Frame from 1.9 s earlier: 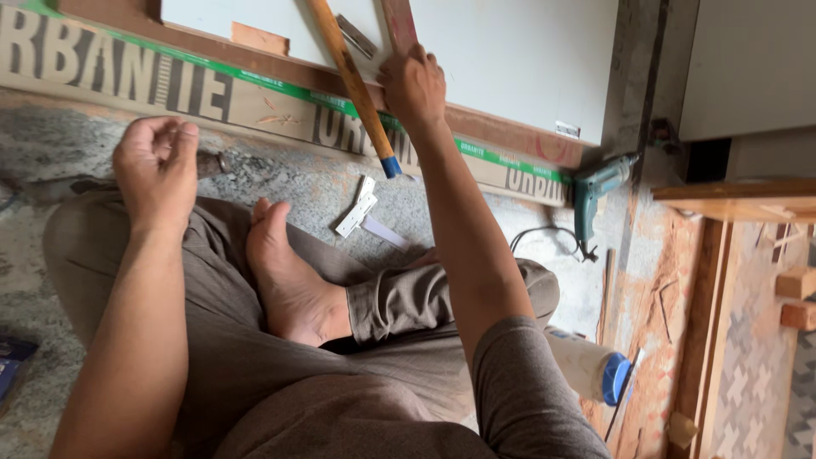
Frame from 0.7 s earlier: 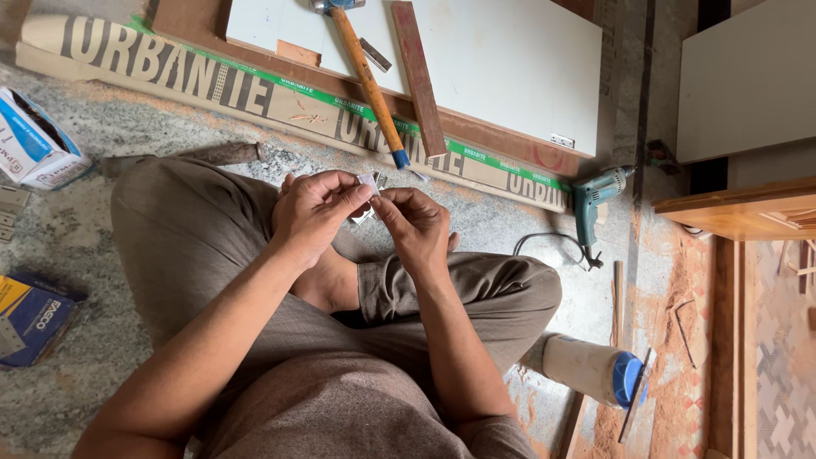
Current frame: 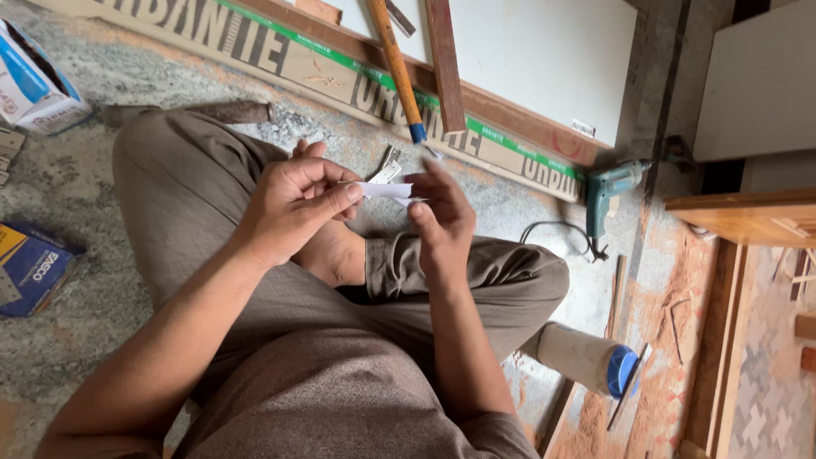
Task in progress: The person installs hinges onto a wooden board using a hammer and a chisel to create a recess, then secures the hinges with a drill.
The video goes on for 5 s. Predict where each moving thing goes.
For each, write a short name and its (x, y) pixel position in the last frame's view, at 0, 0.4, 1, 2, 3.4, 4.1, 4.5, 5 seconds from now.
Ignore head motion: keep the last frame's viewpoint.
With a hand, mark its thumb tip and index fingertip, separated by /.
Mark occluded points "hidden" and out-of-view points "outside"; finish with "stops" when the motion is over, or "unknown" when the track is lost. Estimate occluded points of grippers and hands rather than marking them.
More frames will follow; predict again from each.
white paper strip: (384, 190) (373, 201) (373, 209) (376, 217) (358, 243) (374, 239) (368, 240) (374, 244)
left hand: (356, 192)/(359, 190) (360, 208)/(359, 198) (352, 212)/(362, 209) (359, 223)/(355, 217) (353, 247)/(344, 242) (356, 252)/(359, 246) (359, 242)/(356, 234) (348, 251)/(359, 246)
right hand: (402, 206)/(419, 167) (390, 209)/(388, 198) (398, 208)/(396, 207) (374, 228)/(370, 211) (371, 246)/(366, 239) (386, 250)/(380, 225) (379, 247)/(375, 237) (397, 249)/(386, 239)

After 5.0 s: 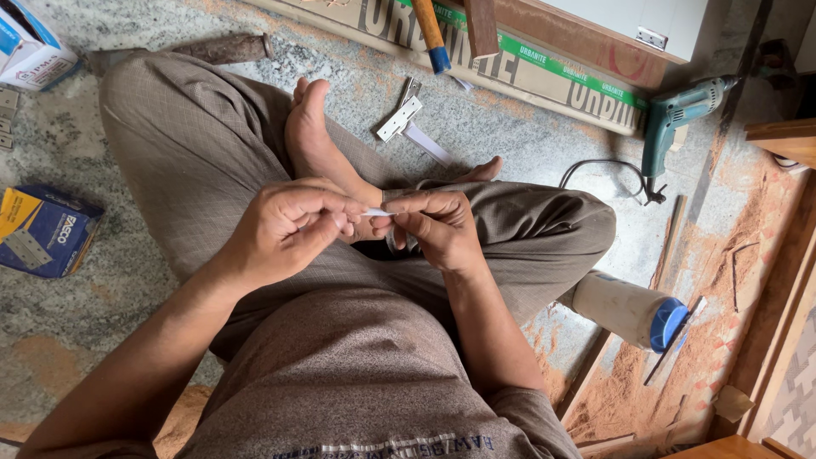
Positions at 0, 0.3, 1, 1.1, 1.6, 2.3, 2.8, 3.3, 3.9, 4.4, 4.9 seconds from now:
white paper strip: (376, 213) (368, 210) (367, 210) (371, 212) (356, 218) (350, 227) (329, 205) (333, 205) (339, 205) (352, 196) (350, 200)
left hand: (346, 221)/(358, 215) (354, 217)/(355, 202) (349, 217)/(351, 206) (349, 216)/(349, 204) (351, 222)/(349, 212) (330, 227)/(311, 224) (313, 214)/(295, 211) (335, 232)/(318, 200) (323, 198)/(335, 196) (339, 210)/(344, 203) (343, 211)/(350, 203)
right hand: (403, 218)/(391, 207) (389, 217)/(382, 203) (384, 226)/(377, 203) (378, 228)/(373, 196) (365, 225)/(369, 215) (373, 234)/(376, 226) (345, 234)/(350, 190) (345, 224)/(336, 202) (361, 213)/(368, 168) (367, 210)/(361, 189) (368, 202)/(361, 191)

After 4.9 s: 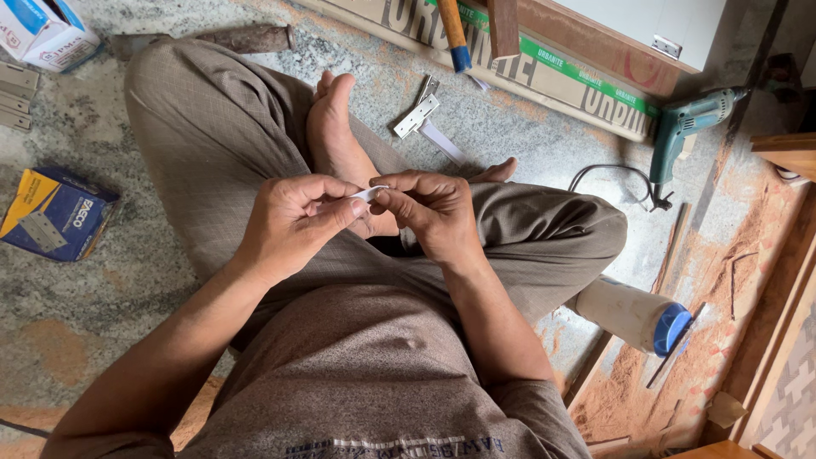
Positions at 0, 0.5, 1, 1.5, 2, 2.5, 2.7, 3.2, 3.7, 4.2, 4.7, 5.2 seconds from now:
white paper strip: (366, 194) (364, 201) (356, 199) (360, 206) (367, 206) (347, 212) (348, 199) (344, 114) (340, 20) outside outside outside
left hand: (358, 205)/(365, 197) (345, 203)/(359, 201) (351, 206)/(356, 182) (350, 218)/(354, 208) (351, 223)/(357, 209) (352, 220)/(353, 192) (337, 207)/(338, 184) (371, 191)/(366, 176) (332, 30)/(334, 37) outside outside outside
right hand: (384, 197)/(377, 186) (396, 198)/(389, 191) (391, 205)/(387, 192) (389, 205)/(382, 201) (397, 207)/(389, 197) (379, 214)/(372, 187) (379, 202)/(373, 187) (390, 184)/(390, 165) (368, 95)/(378, 64) (349, 31)/(348, 30) (360, 10)/(362, 16) outside

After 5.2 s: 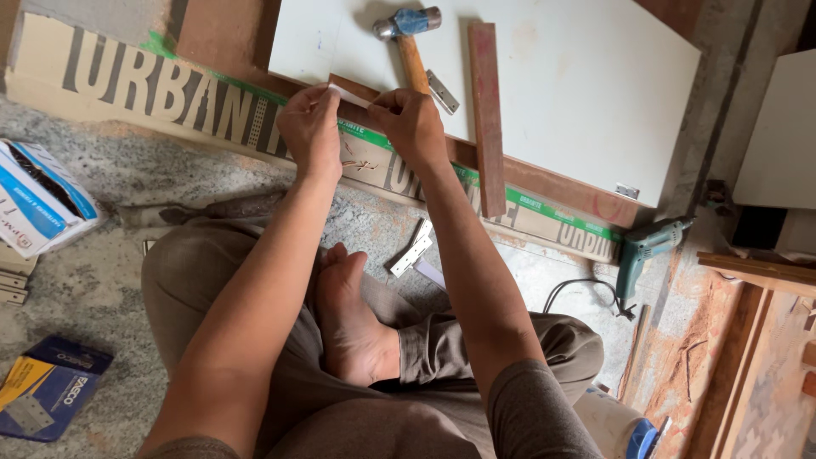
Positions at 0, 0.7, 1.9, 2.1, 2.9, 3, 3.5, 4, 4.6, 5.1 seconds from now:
dark metal hinge: (442, 92) (442, 92) (436, 92) (440, 96) (343, 89) (343, 89) (344, 85) (349, 93) (349, 91) (354, 84)
left hand: (334, 90)/(334, 88) (335, 94)/(332, 88) (367, 108)/(329, 86) (370, 107)/(330, 87) (358, 107)/(319, 88) (366, 111)/(322, 86) (364, 108)/(327, 75) (333, 96)/(330, 79) (340, 102)/(335, 100) (336, 103)/(335, 93)
right hand: (372, 109)/(378, 108) (369, 105)/(377, 101) (441, 105)/(445, 101) (455, 103)/(455, 107) (360, 103)/(367, 102) (362, 101)/(366, 100) (362, 99)/(371, 96) (366, 104)/(373, 109) (372, 116)/(378, 103) (368, 106)/(378, 93)

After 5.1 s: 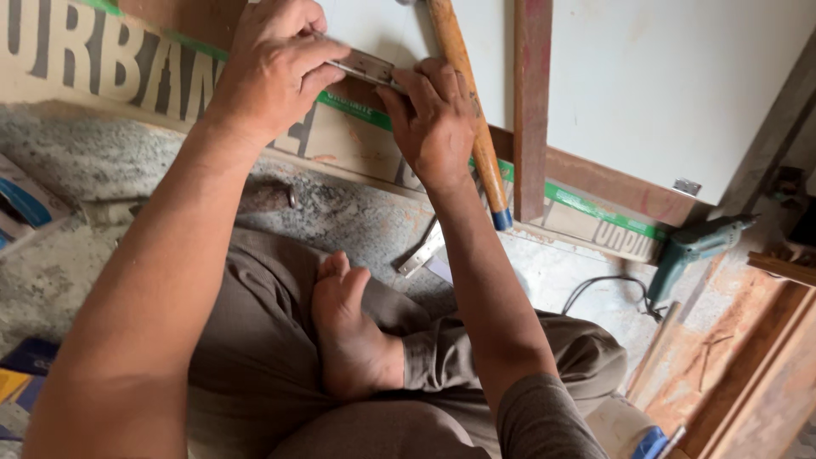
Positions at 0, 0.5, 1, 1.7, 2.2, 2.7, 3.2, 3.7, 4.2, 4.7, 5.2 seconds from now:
dark metal hinge: (366, 68) (361, 59) (363, 57) (362, 60) (361, 55) (360, 57) (357, 55) (359, 59) (350, 68) (349, 72) (357, 61)
left hand: (341, 77)/(340, 64) (345, 68)/(329, 64) (345, 67)/(335, 59) (340, 69)/(329, 58) (342, 69)/(332, 58) (338, 67)/(326, 61) (343, 75)/(329, 58) (335, 67)/(326, 65) (328, 75)/(315, 70) (312, 75)/(314, 73) (327, 74)/(317, 31)
right hand: (383, 88)/(397, 73) (364, 112)/(363, 84) (352, 116)/(358, 73) (350, 119)/(365, 77) (352, 118)/(374, 72) (353, 120)/(372, 79) (368, 122)/(373, 85) (374, 80)/(376, 71) (365, 87)/(369, 75) (375, 74)/(379, 70) (380, 84)/(380, 78)

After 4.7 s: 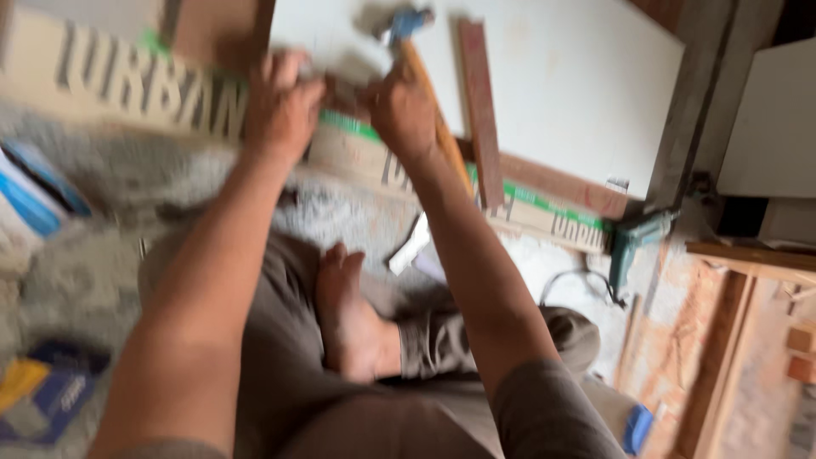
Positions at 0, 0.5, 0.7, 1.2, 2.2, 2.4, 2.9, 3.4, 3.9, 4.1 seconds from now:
dark metal hinge: (347, 93) (353, 83) (359, 88) (352, 85) (350, 84) (351, 88) (358, 88) (354, 67) (344, 72) (345, 76)
blue-headed hammer with wooden handle: (439, 112) (439, 112) (439, 112) (439, 112) (455, 97) (449, 182) (421, 180) (420, 151) (421, 211) (423, 207)
reddish-brown wooden batten: (481, 112) (481, 112) (481, 112) (481, 112) (481, 112) (481, 112) (481, 112) (486, 86) stops
left hand: (318, 96)/(320, 93) (329, 96)/(322, 61) (329, 95)/(325, 67) (349, 101)/(334, 96) (349, 98)/(330, 97) (346, 97)/(334, 94) (351, 97)/(338, 92) (345, 86)/(333, 87) (361, 101)/(330, 79) (359, 103)/(320, 63)
right hand: (367, 95)/(370, 92) (373, 99)/(373, 94) (375, 101)/(375, 93) (370, 106)/(386, 82) (460, 138)/(470, 120) (458, 188)/(468, 165) (421, 191)/(421, 151) (419, 176)/(415, 141) (419, 223)/(421, 186) (421, 219)/(423, 180)

